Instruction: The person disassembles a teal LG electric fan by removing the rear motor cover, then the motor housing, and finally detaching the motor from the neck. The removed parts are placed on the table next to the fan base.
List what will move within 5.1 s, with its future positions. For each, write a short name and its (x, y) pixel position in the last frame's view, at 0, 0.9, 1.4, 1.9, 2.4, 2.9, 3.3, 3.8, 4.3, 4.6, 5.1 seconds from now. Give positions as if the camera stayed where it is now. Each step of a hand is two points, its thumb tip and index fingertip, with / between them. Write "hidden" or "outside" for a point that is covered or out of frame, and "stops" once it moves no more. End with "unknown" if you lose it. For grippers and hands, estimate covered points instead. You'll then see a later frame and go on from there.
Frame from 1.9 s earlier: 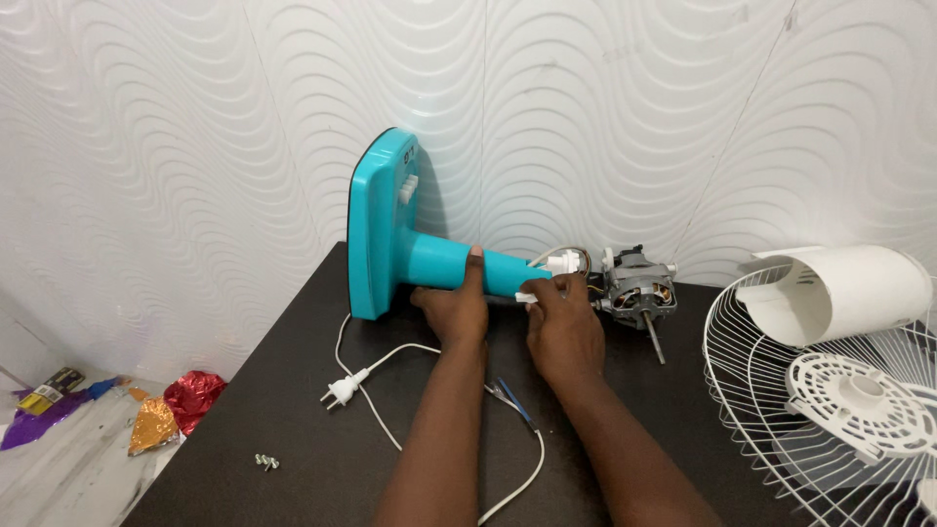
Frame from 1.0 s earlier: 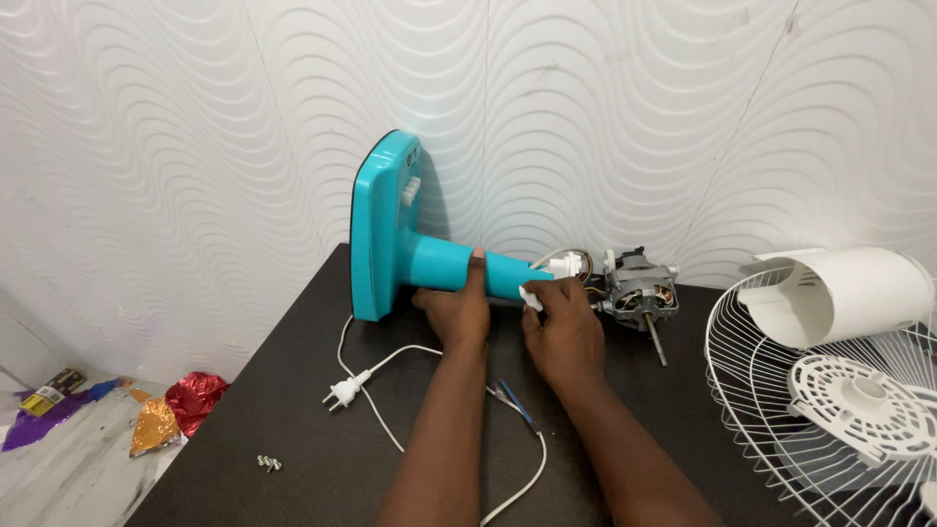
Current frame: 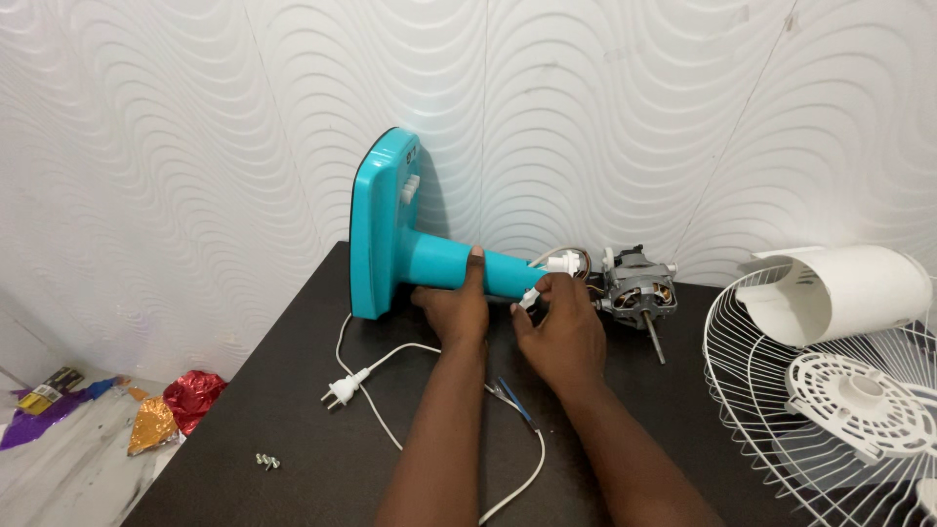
right hand: (521, 311)/(543, 286) (533, 309)/(531, 295) (527, 310)/(536, 281) (538, 309)/(528, 301) (525, 309)/(544, 281) (540, 313)/(525, 300) (523, 311)/(538, 293) (527, 311)/(538, 275) (530, 311)/(528, 277) (529, 310)/(547, 274) (523, 306)/(530, 286)

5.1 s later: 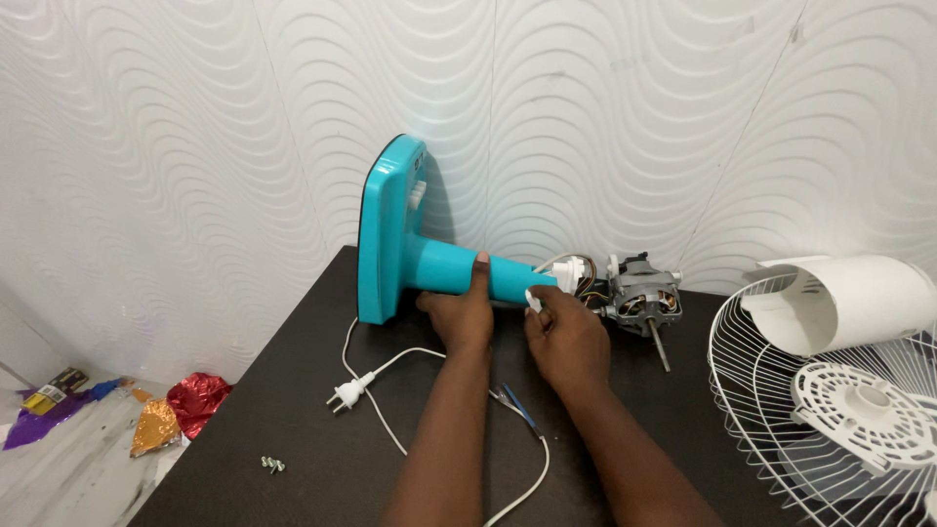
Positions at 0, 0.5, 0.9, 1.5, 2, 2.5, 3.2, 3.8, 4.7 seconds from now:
white plastic wing screw: (533, 302) (541, 296) (537, 301) (536, 301) (526, 304) (516, 310) hidden hidden (293, 447)
left hand: (485, 257)/(434, 287) (485, 257)/(436, 286) (485, 258)/(432, 289) (487, 262)/(435, 290) (495, 266)/(449, 288) (477, 278)/(459, 299) (504, 269)/(498, 270) (350, 393)/(338, 383) (304, 442)/(270, 437)
right hand: (527, 311)/(534, 291) (525, 310)/(527, 300) (532, 316)/(544, 288) (529, 307)/(537, 288) (526, 301)/(539, 291) (524, 300)/(528, 299) (509, 305)/(505, 298) (374, 419)/(373, 404) (354, 456)/(358, 444)

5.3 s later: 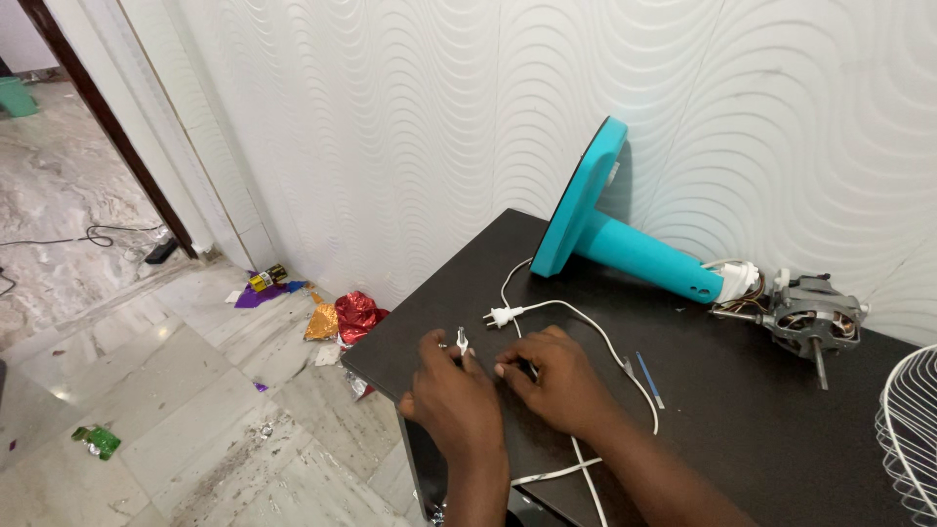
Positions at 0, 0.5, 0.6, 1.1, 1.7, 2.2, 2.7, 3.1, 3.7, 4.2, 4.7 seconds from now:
grey metal fan motor: (814, 316) (814, 316) (814, 316) (814, 316) (814, 316) (826, 301) (813, 315) (806, 310) (773, 299) (739, 298) (728, 306)
left hand: (470, 359)/(441, 336) (477, 346)/(469, 351) (479, 345)/(472, 348) (668, 266)/(658, 266) (693, 282)/(678, 287) (701, 288)/(685, 295) (704, 300)/(692, 301) (732, 310)/(719, 292) (730, 268)/(719, 240) (716, 306)/(713, 262) (710, 332)/(716, 263)
right hand: (500, 371)/(505, 363) (515, 348)/(518, 340) (541, 327)/(543, 322) (678, 289)/(684, 294) (714, 286)/(718, 294) (789, 306)/(858, 286) (777, 309)/(866, 314) (770, 310)/(854, 303) (736, 332)/(806, 292) (731, 333)/(776, 299) (731, 347)/(752, 294)

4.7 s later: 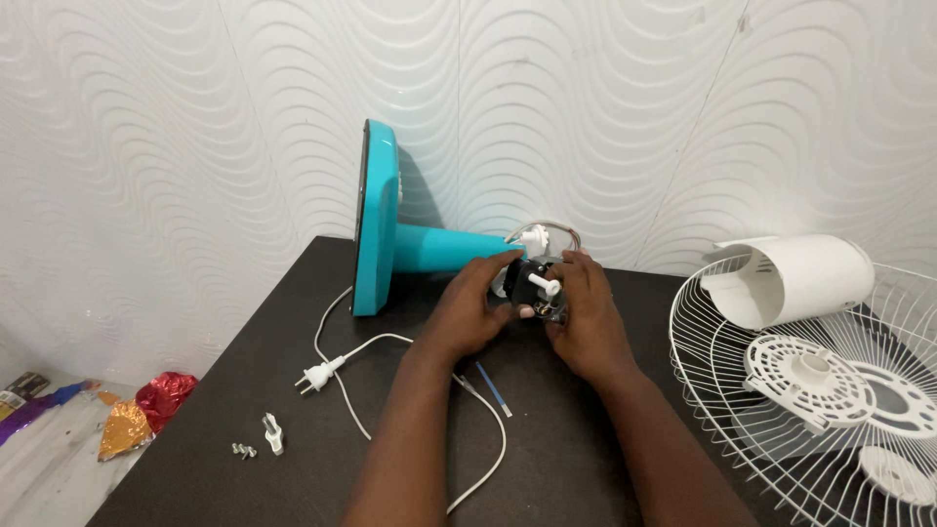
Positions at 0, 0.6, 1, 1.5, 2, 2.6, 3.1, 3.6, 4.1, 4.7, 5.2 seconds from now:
left hand: (529, 315)/(517, 249) (507, 315)/(497, 262) (507, 319)/(495, 264) (506, 313)/(498, 262) (509, 314)/(500, 264) (507, 317)/(491, 261) (496, 334)/(464, 329) (491, 340)/(477, 340) (490, 344)/(481, 353) (488, 337)/(476, 343) (491, 342)/(477, 339)
right hand: (550, 322)/(552, 270) (525, 325)/(549, 325) (492, 400)/(478, 361) (505, 408)/(493, 360) (506, 411)/(498, 368) (505, 409)/(496, 358) (509, 417)/(497, 357) (508, 416)/(511, 368) (507, 415)/(510, 372) stops

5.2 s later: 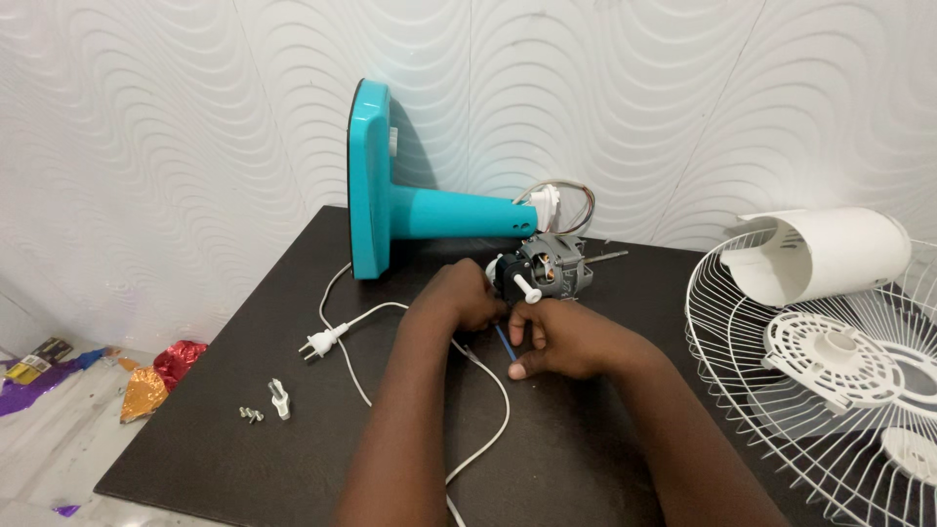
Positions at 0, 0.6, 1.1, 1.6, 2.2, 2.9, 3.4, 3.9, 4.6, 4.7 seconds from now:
grey metal fan motor: (545, 269) (544, 268) (533, 264) (530, 267) (537, 260) (538, 256) stops
thin blue blade tool: (505, 343) (496, 347) (538, 267) (569, 258) (569, 271) (554, 286) hidden hidden (529, 264) (529, 263)
left hand: (500, 311)/(486, 308) (504, 309)/(487, 309) (502, 316)/(481, 313) (517, 328)/(479, 316) (518, 285)/(493, 247) (511, 275)/(496, 240) (513, 275)/(500, 234) stops
right hand: (513, 380)/(522, 345) (513, 369)/(525, 361) (539, 292)/(539, 283) (546, 262)/(552, 253) (547, 274)/(547, 263) (539, 283)/(538, 268) (536, 288)/(533, 272) (535, 288)/(534, 272) (535, 275)/(533, 290) (537, 271)/(532, 289)

